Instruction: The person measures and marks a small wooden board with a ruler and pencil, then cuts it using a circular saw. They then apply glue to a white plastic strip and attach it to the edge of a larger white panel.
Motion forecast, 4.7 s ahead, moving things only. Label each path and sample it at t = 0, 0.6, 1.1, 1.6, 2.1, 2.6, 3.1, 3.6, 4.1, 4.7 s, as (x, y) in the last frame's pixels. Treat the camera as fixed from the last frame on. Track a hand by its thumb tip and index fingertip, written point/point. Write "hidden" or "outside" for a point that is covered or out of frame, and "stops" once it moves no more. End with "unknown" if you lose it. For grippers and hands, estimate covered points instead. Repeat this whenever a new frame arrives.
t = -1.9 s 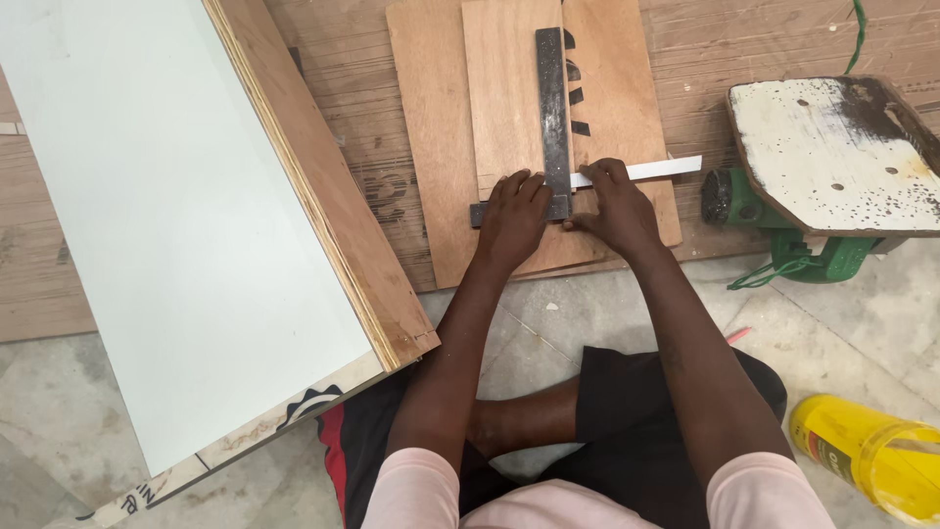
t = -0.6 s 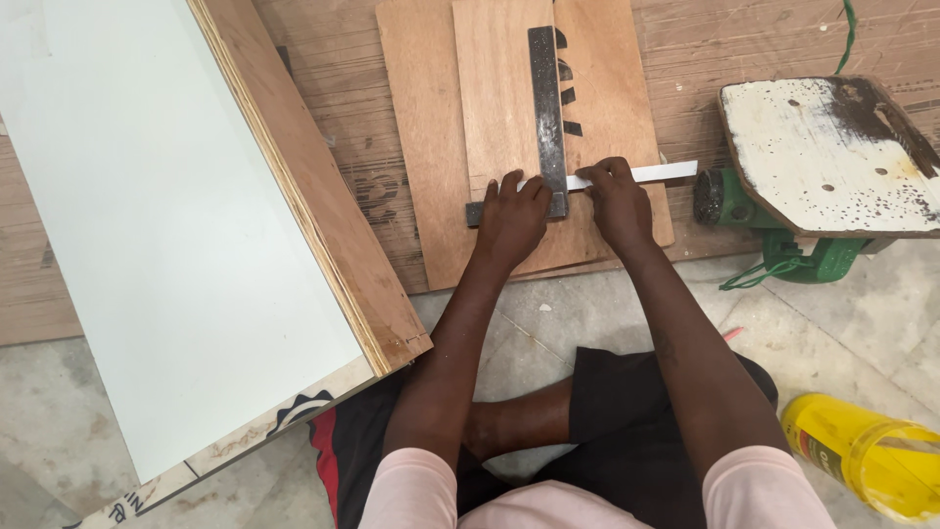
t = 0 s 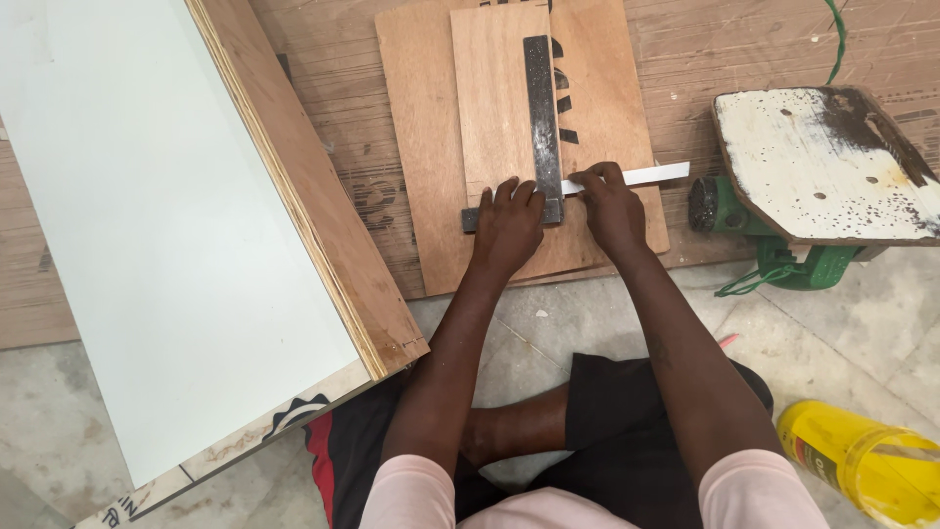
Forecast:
pink pencil: (726, 341) (726, 341) (726, 341) (726, 341) (726, 341) (726, 341) (726, 341) (726, 341) (678, 288) (616, 218)
right hand: (584, 196)/(573, 179) (582, 194)/(575, 179) (580, 193)/(574, 179) (575, 196)/(572, 181) (574, 195)/(571, 182) (578, 196)/(572, 182) (582, 203)/(573, 185) (626, 255)/(620, 244) (721, 354)/(713, 340) (590, 205)/(592, 198)

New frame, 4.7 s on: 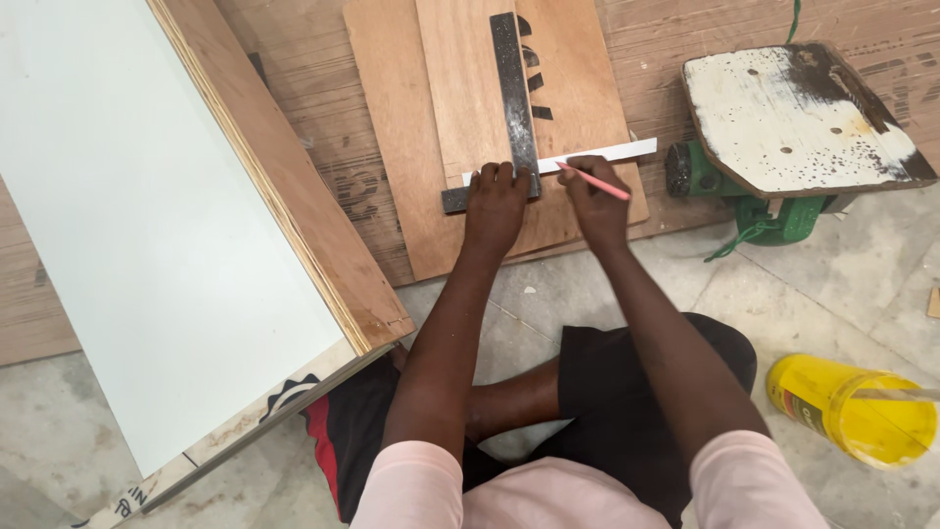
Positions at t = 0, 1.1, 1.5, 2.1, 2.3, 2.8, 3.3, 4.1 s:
dark metal try square: (519, 118) (517, 115) (519, 113) (517, 113) (517, 112) (517, 114) (508, 109) (489, 118)
short white plastic strip: (560, 162) (560, 162) (560, 162) (560, 162) (560, 162) (560, 162) (560, 162) (565, 142)
pink pencil: (593, 181) (576, 182) (563, 181) (566, 180) (563, 180) (570, 216) (567, 213) (573, 144)
left hand: (518, 192)/(520, 171) (519, 189)/(522, 167) (520, 186)/(523, 165) (519, 186)/(522, 166) (520, 185)/(522, 165) (517, 191)/(521, 170) (500, 197)/(500, 183) (491, 205)/(491, 191)
right hand: (568, 170)/(569, 163) (559, 175)/(556, 167) (551, 175)/(546, 159) (555, 176)/(550, 161) (550, 174)/(545, 158) (565, 197)/(565, 182) (556, 209)/(561, 187) (575, 147)/(563, 134)

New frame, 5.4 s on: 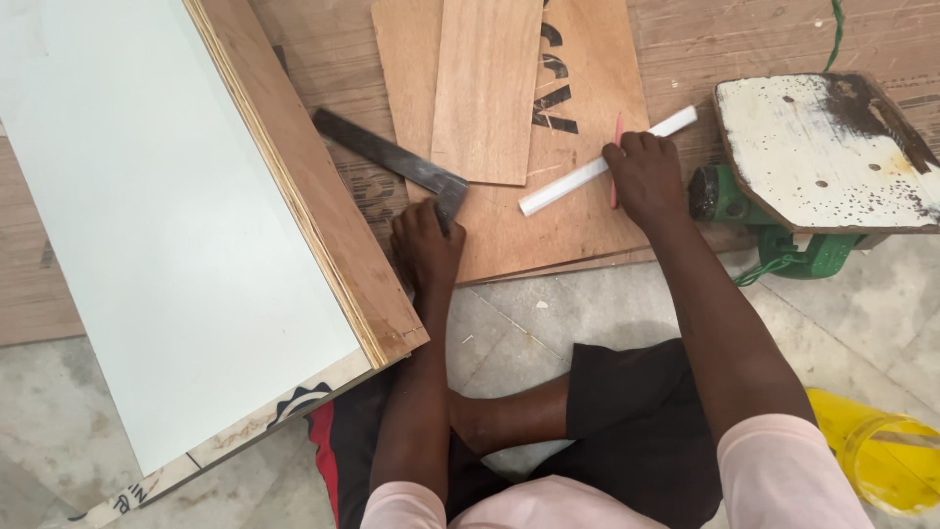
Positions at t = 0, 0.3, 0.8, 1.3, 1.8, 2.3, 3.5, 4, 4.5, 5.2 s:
dark metal try square: (404, 163) (378, 158) (378, 173) stops
short white plastic strip: (607, 162) (615, 150) (622, 154) (560, 89) (556, 112) (535, 96) (604, 183) stops
pink pencil: (615, 163) (618, 150) (555, 235) (562, 201) (564, 228) hidden (592, 267) (591, 283) (589, 313) (641, 506)
small wooden board: (488, 85) (488, 85) (492, 79) (499, 90) (471, 95) (427, 93) (508, 204) (507, 258) (448, 425) (448, 425)
left hand: (450, 222)/(431, 200) (420, 214)/(401, 191) (511, 172)/(470, 130) (494, 161)/(453, 152) (480, 175)/(472, 162) (459, 196)/(457, 179) (498, 249)/(495, 233) (501, 271)/(483, 269) (556, 344)/(547, 336) outside
right hand: (617, 174)/(612, 155) (615, 161)/(613, 140) (542, 237)/(548, 212) (553, 204)/(562, 180) (560, 224)/(569, 216) (551, 197)/(534, 176) (573, 258)/(582, 241) (578, 279)/(590, 254) (577, 299)/(580, 280) outside

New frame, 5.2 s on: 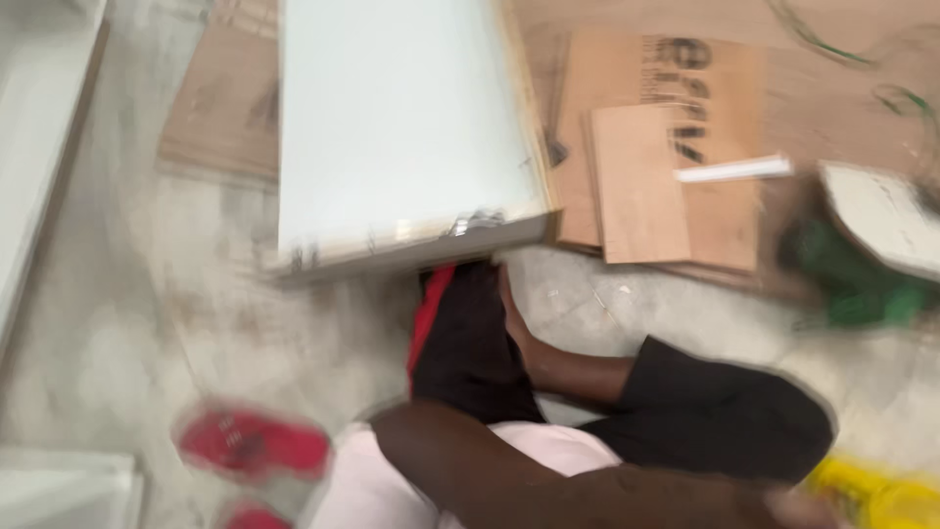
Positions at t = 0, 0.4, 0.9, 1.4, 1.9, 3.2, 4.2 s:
pink pencil: (752, 328) (913, 385) (793, 298) outside outside hidden (726, 129)
left hand: (566, 516)/(701, 340) (679, 344)/(777, 219) (697, 294)/(773, 178) (810, 322)/(903, 179) (780, 293)/(917, 211) (447, 197)/(433, 192) (696, 156)/(706, 122)
right hand: (797, 423)/(771, 291) (878, 394)/(834, 277) (812, 311)/(781, 216) (934, 347)/(929, 215) outside/(924, 273) (760, 27)/(763, 33) (717, 124)/(725, 107)

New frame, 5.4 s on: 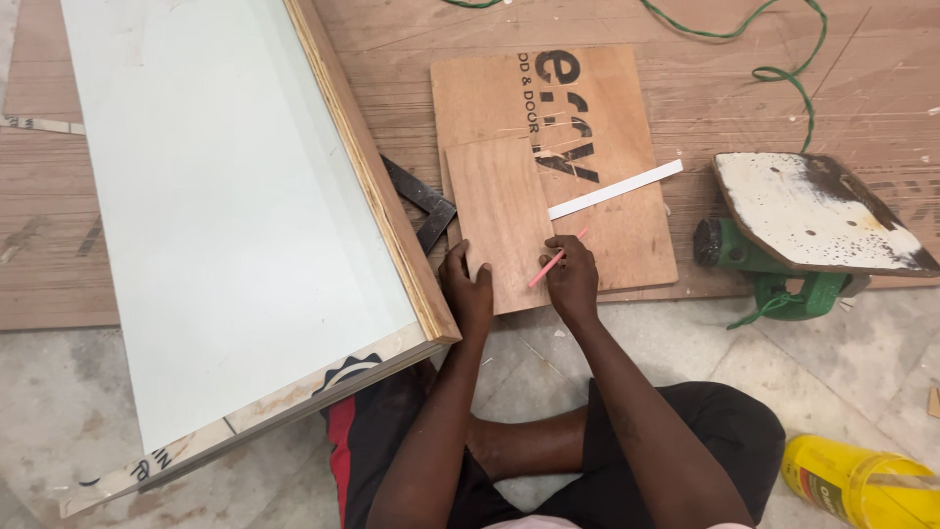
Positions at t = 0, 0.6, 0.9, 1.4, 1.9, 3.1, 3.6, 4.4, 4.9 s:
short white plastic strip: (595, 197) (595, 197) (595, 197) (611, 187) (611, 191) (614, 195) (609, 185) stops
pink pencil: (555, 260) (589, 274) (600, 225) (602, 208) (594, 218) (591, 228) (572, 246) (574, 244) (563, 328)
small wooden board: (504, 225) (482, 199) (521, 195) (535, 191) stops
left hand: (486, 268)/(467, 245) (457, 240)/(439, 215) (485, 234)/(472, 205) (504, 237)/(494, 209) (535, 237)/(512, 200) (529, 244)/(511, 204) (529, 243)/(508, 205) (560, 245)/(566, 186) (559, 247)/(565, 182)
right hand: (547, 261)/(553, 244) (587, 271)/(584, 248) (596, 228)/(597, 205) (595, 206)/(603, 196) (591, 209)/(599, 198) (596, 217)/(598, 200) (568, 227)/(578, 210) (573, 230)/(577, 211) (575, 310)/(569, 291)

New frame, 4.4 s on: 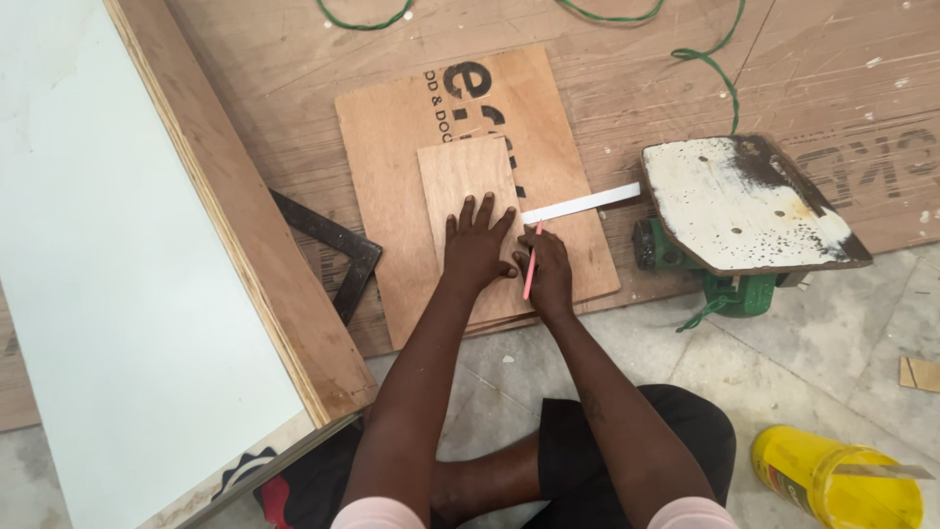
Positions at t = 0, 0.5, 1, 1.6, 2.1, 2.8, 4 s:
pink pencil: (532, 263) (529, 354) hidden hidden hidden (435, 370) hidden
green circular saw: (743, 223) (743, 223) (743, 223) (745, 192) (630, 279) (557, 263) (585, 243)
left hand: (512, 274)/(511, 209) (513, 274)/(510, 203) (511, 272)/(509, 200) (519, 269)/(514, 196) (516, 264)/(512, 192) (517, 258)/(514, 186) (516, 254)/(469, 205)
right hand: (523, 257)/(524, 238) (531, 346)/(525, 325) (736, 317)/(707, 309) (817, 237)/(816, 218) (661, 292)/(683, 250) (599, 274)/(616, 244) (613, 264)/(619, 239)

